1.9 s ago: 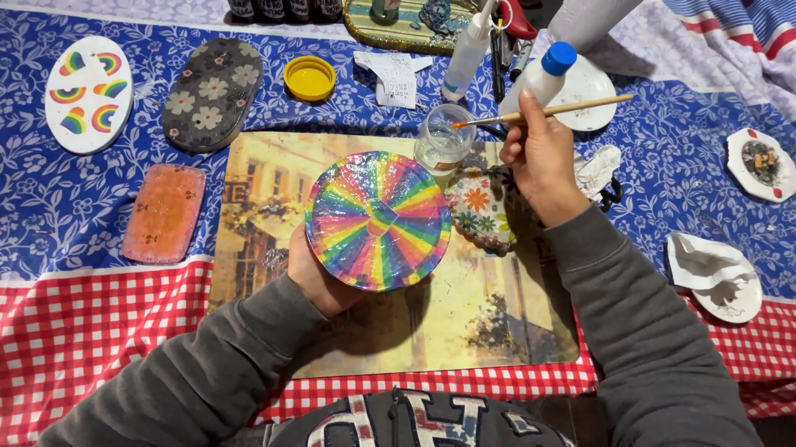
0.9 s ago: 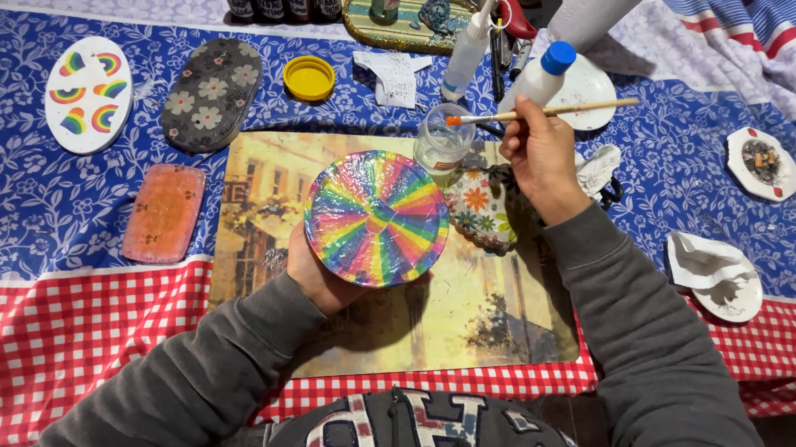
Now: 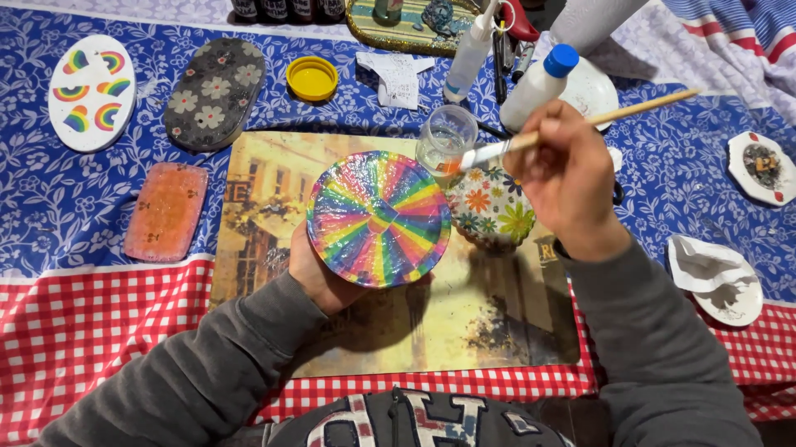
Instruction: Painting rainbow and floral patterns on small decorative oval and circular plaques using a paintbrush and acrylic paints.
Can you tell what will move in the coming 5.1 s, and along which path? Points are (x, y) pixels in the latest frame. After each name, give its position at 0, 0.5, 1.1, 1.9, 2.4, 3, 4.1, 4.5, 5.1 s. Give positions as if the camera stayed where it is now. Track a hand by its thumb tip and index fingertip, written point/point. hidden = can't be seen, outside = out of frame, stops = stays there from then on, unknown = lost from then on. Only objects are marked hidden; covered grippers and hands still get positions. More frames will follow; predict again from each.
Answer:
round rainbow-striped plaque: (379, 219) (374, 216) (377, 214) (394, 205) (392, 206) (387, 208) (384, 204) (390, 212) (397, 221)
wooden-handled paintbrush: (575, 128) (583, 271) (572, 279) (569, 307) (555, 287) (583, 278) (616, 232) (612, 228) (581, 265)
left hand: (328, 200)/(380, 197) (323, 196)/(376, 188) (323, 195)/(378, 188) (339, 183)/(394, 169) (335, 185)/(390, 172) (330, 188)/(383, 178) (328, 191)/(385, 181) (336, 192)/(391, 187) (339, 198)/(392, 195)
right hand: (548, 127)/(535, 131) (477, 245)/(477, 243) (466, 274)/(461, 275) (463, 268)/(457, 265) (465, 231)/(466, 229) (471, 262)/(474, 263) (490, 219)/(494, 223) (493, 216)/(492, 221) (479, 206)/(491, 213)

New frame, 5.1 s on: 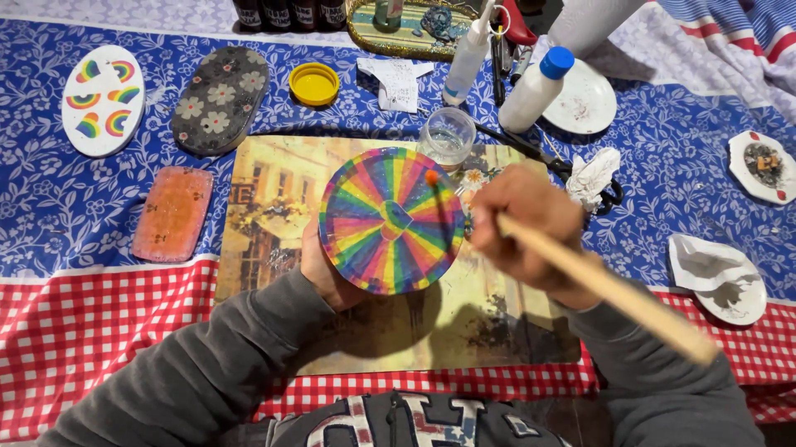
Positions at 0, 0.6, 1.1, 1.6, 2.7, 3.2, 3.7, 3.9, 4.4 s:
wooden-handled paintbrush: (570, 263) (550, 321) (527, 326) (506, 310) (615, 153) (623, 128) (621, 143) (622, 161) (625, 130)
left hand: (334, 198)/(387, 195) (340, 196)/(392, 191) (346, 187)/(403, 183) (348, 187)/(402, 181) (328, 189)/(384, 184) (330, 195)/(386, 192) (325, 193)/(378, 188) stops
right hand: (469, 205)/(481, 212) (448, 278)/(448, 278) (432, 302)/(428, 293) (426, 294)/(419, 272) (526, 160)/(517, 153) (524, 160)/(516, 171) (515, 178)/(510, 189) (515, 164)/(511, 168) (540, 167)/(525, 182)

